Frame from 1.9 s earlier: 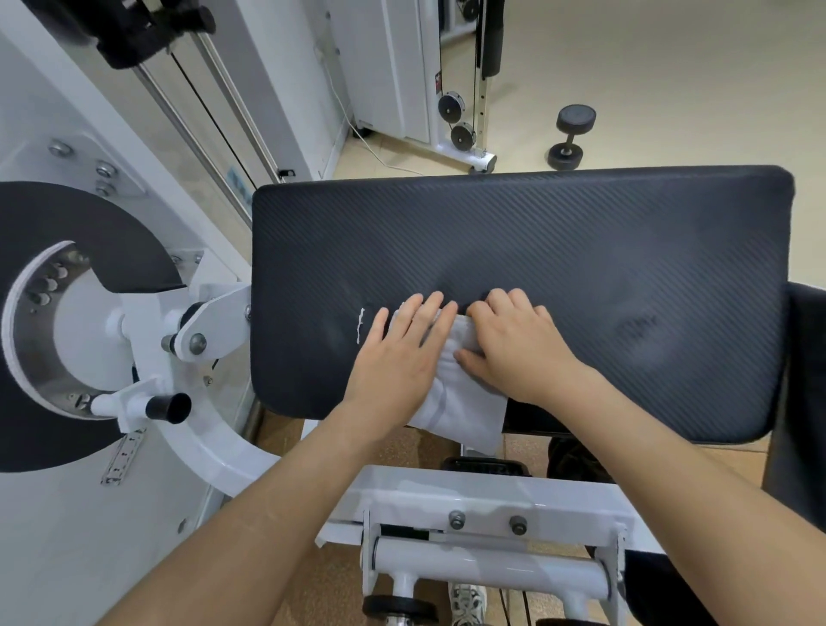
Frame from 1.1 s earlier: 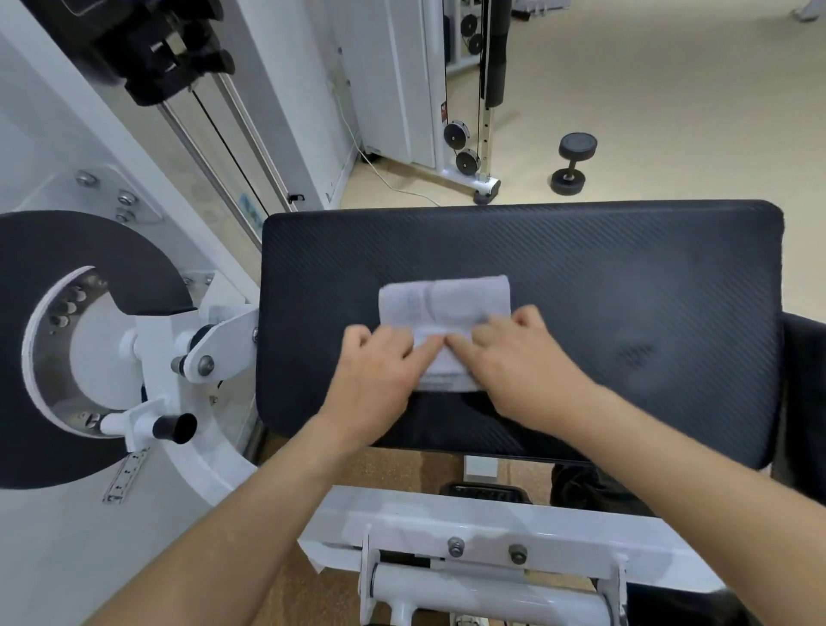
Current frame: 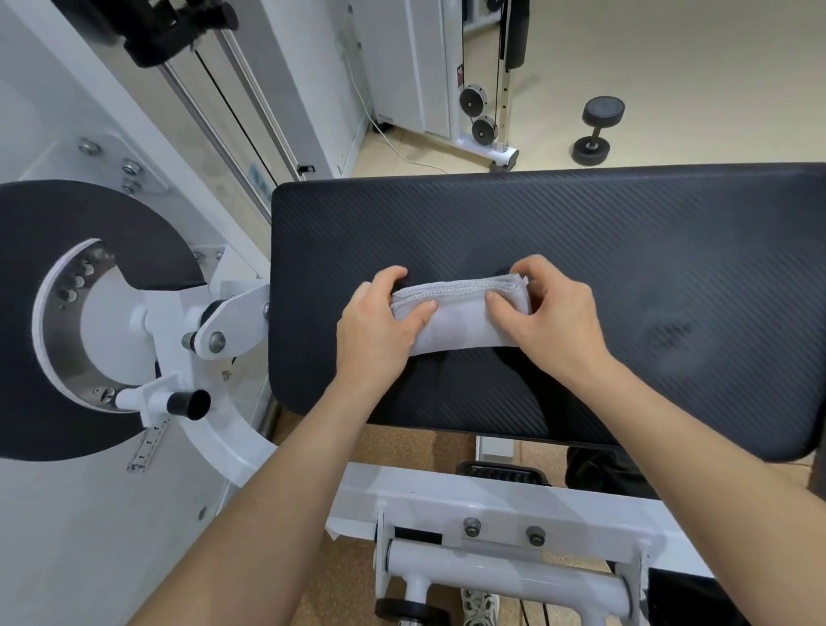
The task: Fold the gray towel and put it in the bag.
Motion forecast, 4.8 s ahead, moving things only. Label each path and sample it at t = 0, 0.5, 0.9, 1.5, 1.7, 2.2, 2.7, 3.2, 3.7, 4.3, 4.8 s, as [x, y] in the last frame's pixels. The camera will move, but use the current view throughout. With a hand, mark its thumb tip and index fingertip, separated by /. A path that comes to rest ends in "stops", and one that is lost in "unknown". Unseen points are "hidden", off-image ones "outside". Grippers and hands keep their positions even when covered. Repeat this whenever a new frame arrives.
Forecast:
gray towel: [460, 314] [463, 330] [424, 369] [320, 551] outside outside outside outside outside outside hidden
black canvas backpack: [697, 596] [697, 596] [697, 596] [697, 596] [697, 596] [697, 596] [697, 596] [697, 596] outside outside outside
left hand: [431, 299]/[408, 273] [437, 326]/[415, 311] [368, 312]/[372, 337] [262, 494]/[267, 451] outside outside outside outside outside outside outside
right hand: [494, 293]/[509, 285] [497, 337]/[508, 304] [455, 339]/[447, 348] [366, 524]/[379, 516] outside outside outside outside outside outside outside

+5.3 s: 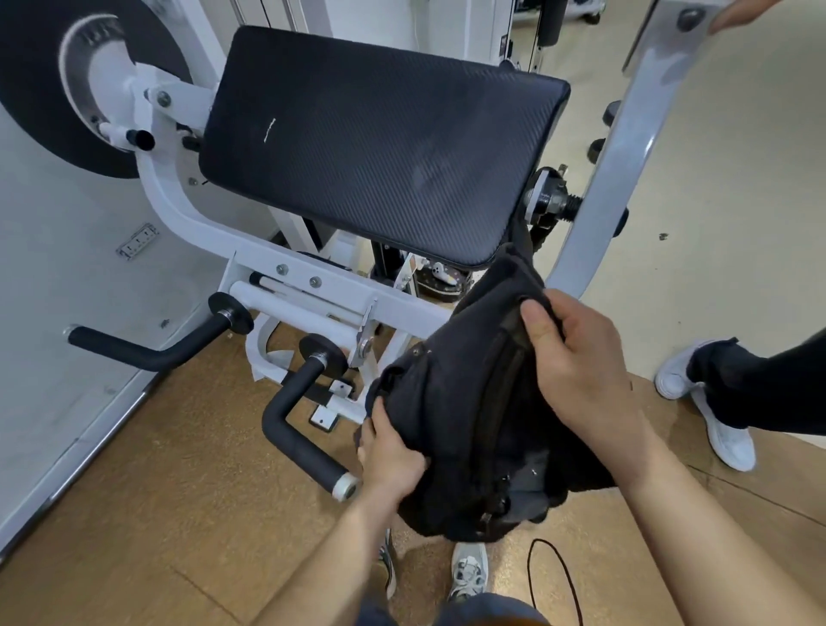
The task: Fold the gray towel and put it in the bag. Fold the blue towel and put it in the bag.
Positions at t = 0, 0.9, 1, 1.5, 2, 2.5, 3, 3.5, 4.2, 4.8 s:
black canvas backpack: [480, 413] [437, 359] [434, 358] [396, 343] [387, 347] [369, 347] [364, 352] stops
left hand: [425, 457]/[380, 397] [323, 313]/[279, 296] [310, 308]/[289, 297] [363, 329]/[356, 294] [322, 373]/[331, 330] [245, 402]/[269, 380] outside outside outside outside
right hand: [524, 303]/[525, 337] [550, 303]/[567, 313] [549, 307]/[568, 320] [491, 334]/[519, 352] [404, 370]/[406, 294] [352, 357]/[375, 335] outside outside outside outside

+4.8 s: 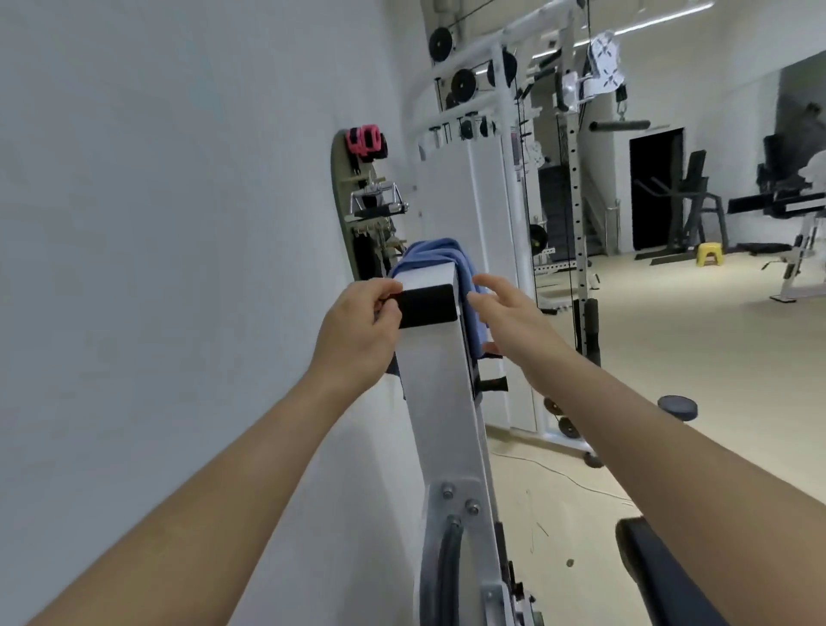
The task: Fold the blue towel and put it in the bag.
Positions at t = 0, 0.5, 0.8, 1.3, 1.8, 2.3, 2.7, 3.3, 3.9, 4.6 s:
blue towel: [436, 258] [431, 266] [441, 260] [497, 486] [508, 613] outside outside hidden hidden hidden
left hand: [389, 295]/[402, 280] [423, 265]/[420, 268] [423, 220]/[425, 234] [439, 424]/[440, 426] [436, 552]/[455, 586] outside outside unknown
right hand: [474, 289]/[473, 271] [436, 261]/[443, 240] [450, 238]/[447, 235] [484, 397]/[477, 405] [581, 612]/outside outside unknown

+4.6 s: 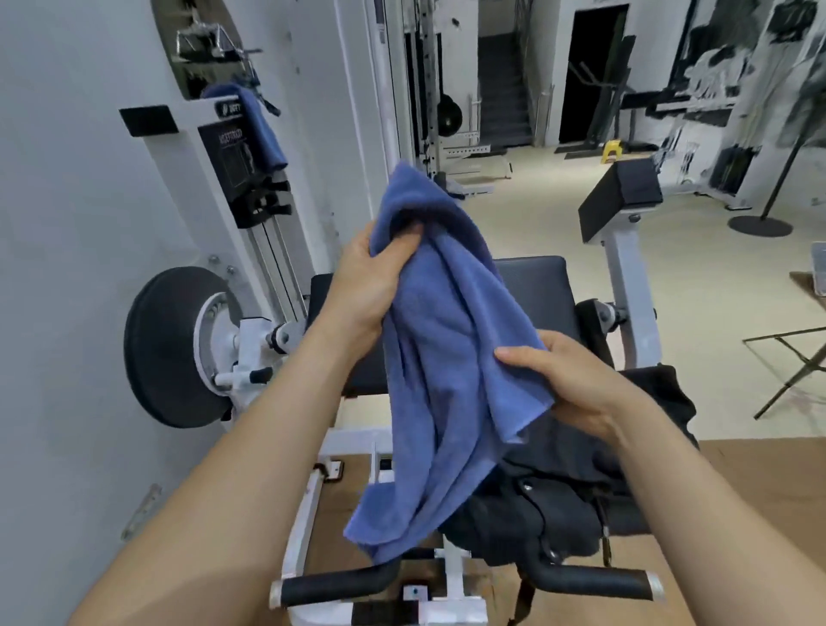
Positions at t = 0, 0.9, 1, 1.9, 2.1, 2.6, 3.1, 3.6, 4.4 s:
blue towel: [445, 361] [422, 290] [443, 300] [414, 334] [415, 336] [413, 319] [402, 316] [422, 305] [445, 315]
left hand: [416, 228]/[427, 227] [319, 174]/[325, 179] [300, 210]/[308, 214] [328, 294]/[328, 279] [330, 301]/[327, 291] [320, 276]/[320, 265] [467, 327]/[462, 326] [463, 325]/[455, 337] [469, 257]/[466, 258]
right hand: [491, 353]/[479, 355] [449, 278]/[441, 281] [458, 284]/[457, 289] [456, 282]/[457, 283] [458, 278]/[457, 281] [431, 272]/[443, 257] [487, 329]/[505, 314] [537, 265]/[531, 258] [555, 256]/[560, 255]

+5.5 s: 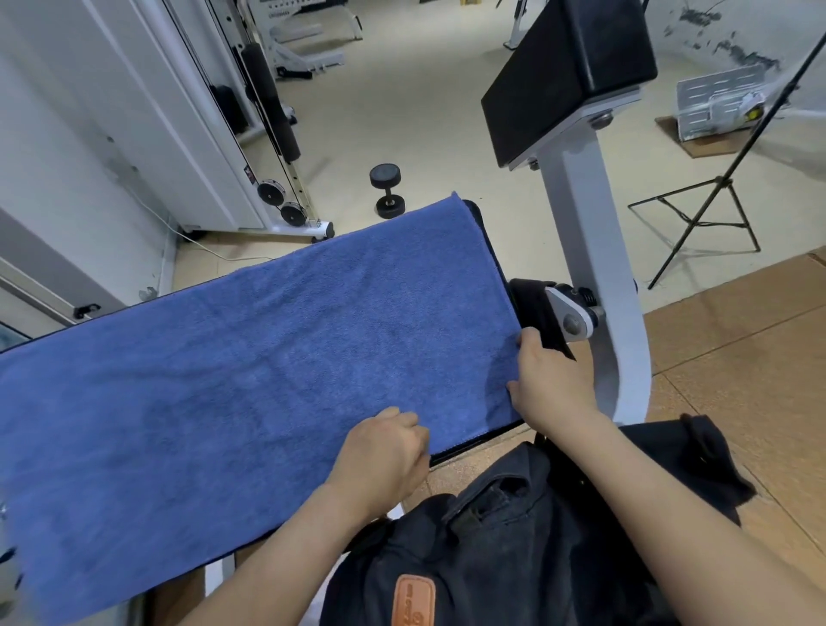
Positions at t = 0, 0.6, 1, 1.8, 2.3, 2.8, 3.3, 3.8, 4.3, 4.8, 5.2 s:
blue towel: [271, 394] [270, 391] [265, 399] [252, 411] [115, 455] [117, 473] [141, 463] [110, 470] outside outside outside
left hand: [421, 464]/[410, 469] [494, 397]/[501, 373] [497, 375]/[482, 365] [371, 431]/[383, 363] [163, 504]/[154, 431] [34, 609]/[11, 545] [39, 592]/[16, 558] [34, 615]/outside outside outside unknown
right hand: [518, 374]/[525, 345] [503, 378]/[512, 361] [474, 349]/[477, 342] [385, 259]/[387, 207] [126, 249]/[93, 200] outside outside outside [43, 304]/[61, 307] [155, 342]/[182, 346] [118, 523]/[58, 564]

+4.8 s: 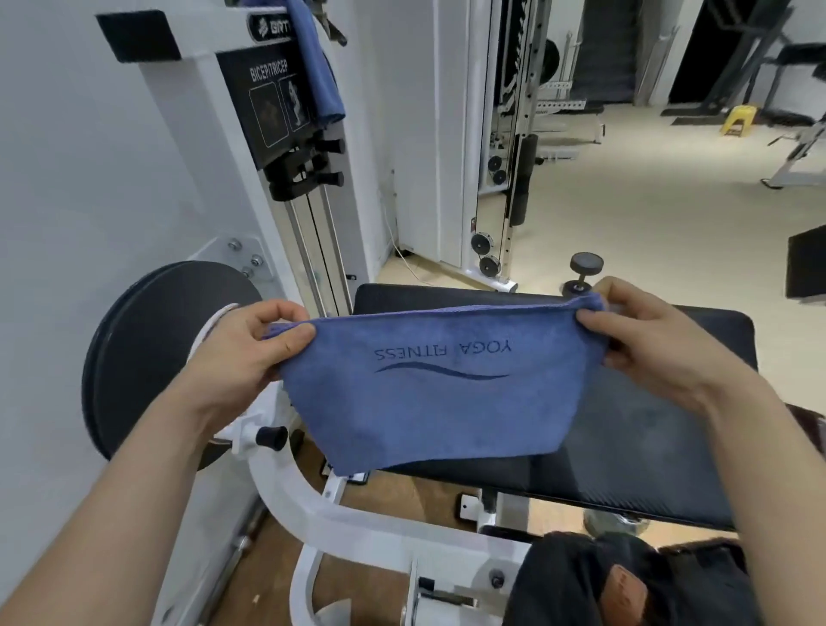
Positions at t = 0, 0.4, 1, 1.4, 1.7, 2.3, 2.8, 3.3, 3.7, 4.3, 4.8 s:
blue towel: [439, 387] [367, 461] [148, 541] [262, 619] [309, 509] [428, 454] [496, 401] [508, 390] [514, 385] [531, 382] [541, 380]
left hand: [315, 329]/[317, 334] [238, 342]/[251, 327] [241, 433]/[244, 389] [239, 428]/[209, 397] [294, 487]/[279, 477] [274, 439]/[275, 439] [320, 276]/[329, 274] [422, 282]/[423, 283] [430, 290]/[446, 288] [535, 305]/[545, 299] [539, 297]/[546, 285]
right hand: [577, 313]/[584, 322] [552, 394]/[580, 389] [218, 460]/[229, 375] [214, 439]/[218, 448] [314, 354]/[294, 366] [553, 312]/[535, 313] [716, 270]/[696, 284] [598, 297]/[598, 313] [596, 299]/[595, 304] [545, 305]/[533, 298] [544, 303]/[535, 298]

